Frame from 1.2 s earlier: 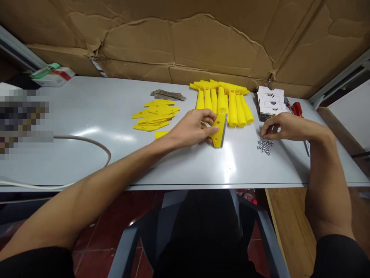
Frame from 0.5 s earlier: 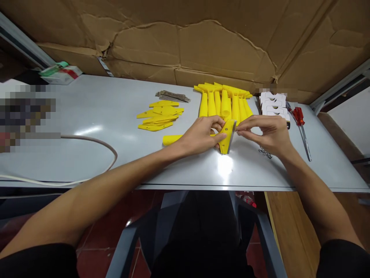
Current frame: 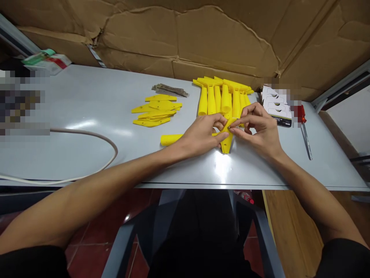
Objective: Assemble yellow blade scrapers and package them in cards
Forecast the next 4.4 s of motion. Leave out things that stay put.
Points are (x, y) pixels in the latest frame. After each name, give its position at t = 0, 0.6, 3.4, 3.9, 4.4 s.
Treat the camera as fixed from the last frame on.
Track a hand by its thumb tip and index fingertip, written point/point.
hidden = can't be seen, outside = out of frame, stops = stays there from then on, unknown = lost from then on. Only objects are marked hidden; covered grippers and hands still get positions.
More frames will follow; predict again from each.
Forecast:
yellow blade scraper: (223, 137) (225, 139) (221, 133) (216, 132) (220, 130)
red-handled screwdriver: (304, 127) (304, 127) (310, 125) (321, 97) (291, 63)
small metal screw: (229, 128) (229, 130) (222, 142) (225, 139) (228, 136)
left hand: (229, 133)/(230, 128) (232, 135)/(229, 130) (230, 125)/(221, 128) (229, 138)/(228, 135) (220, 136)/(219, 139)
right hand: (231, 130)/(231, 125) (230, 133)/(230, 128) (298, 116)/(310, 102) (343, 60)/(369, 38) outside

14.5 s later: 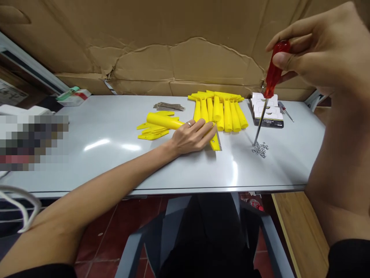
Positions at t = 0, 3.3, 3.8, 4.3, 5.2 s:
yellow blade scraper: (206, 135) (212, 145) (214, 147) (213, 151) (216, 153)
red-handled screwdriver: (268, 94) (267, 75) hidden hidden (261, 81)
small metal screw: (254, 145) (234, 136) hidden hidden (229, 144)
left hand: (210, 130)/(215, 130) (213, 142)/(230, 143) (216, 141)/(237, 144) (219, 150)/(219, 152) (220, 154)/(216, 155)
right hand: (275, 63)/(267, 57) (301, 8)/(298, 5) unknown

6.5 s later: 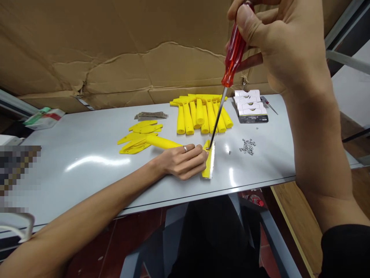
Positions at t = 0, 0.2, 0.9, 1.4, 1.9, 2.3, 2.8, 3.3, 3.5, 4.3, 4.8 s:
yellow blade scraper: (201, 156) (201, 156) (201, 156) (201, 153) (192, 137) (189, 133) (170, 117) (165, 115) (162, 114) (163, 111) (165, 111)
red-handled screwdriver: (227, 81) (226, 82) (226, 79) (226, 79) (275, 60) (245, 123) (223, 133) (216, 132) (215, 132) (219, 134) (218, 133)
small metal screw: hidden hidden hidden hidden hidden (194, 141) (178, 125) (174, 123) (172, 122) (175, 120) (177, 121)
small metal screw: (209, 149) (210, 149) (207, 146) (208, 143) (196, 132) (188, 125) (164, 107) (158, 107) (154, 106) (156, 105) (159, 105)
left hand: (205, 157)/(202, 159) (204, 157)/(203, 159) (203, 156)/(205, 157) (203, 150)/(205, 152) (204, 142)/(201, 130) (194, 138)/(189, 131) (179, 118)/(175, 111) (178, 113)/(171, 110) (176, 111)/(170, 109) (177, 115)/(176, 113) (180, 120)/(175, 116)
right hand: (238, 19)/(228, 20) (238, 19)/(225, 22) (239, 11)/(225, 16) (240, 11)/(227, 12) outside/(235, 24) (201, 88)/(202, 96) (186, 118)/(189, 120) (180, 121)/(187, 122) (178, 119)/(186, 121) (179, 128)/(186, 124) (181, 126)/(184, 123)

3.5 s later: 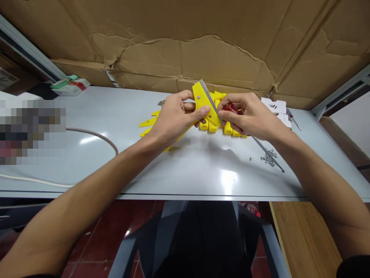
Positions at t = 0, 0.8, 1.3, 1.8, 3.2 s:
yellow blade scraper: (203, 107) (206, 105) (207, 105) (209, 107) (216, 124)
red-handled screwdriver: (252, 137) (257, 140) (253, 137) (255, 138) (290, 104)
small metal screw: (210, 117) (214, 116) (215, 117) (217, 119) (220, 134)
small metal screw: (198, 97) (201, 97) (203, 98) (205, 101) (215, 117)
left hand: (222, 107)/(209, 103) (224, 111)/(215, 109) (223, 117)/(213, 112) (225, 119)/(217, 111) (223, 133)/(217, 134)
right hand: (217, 115)/(222, 119) (217, 124)/(222, 122) (218, 123)/(219, 121) (219, 124)/(225, 121) (277, 62)/(290, 64)

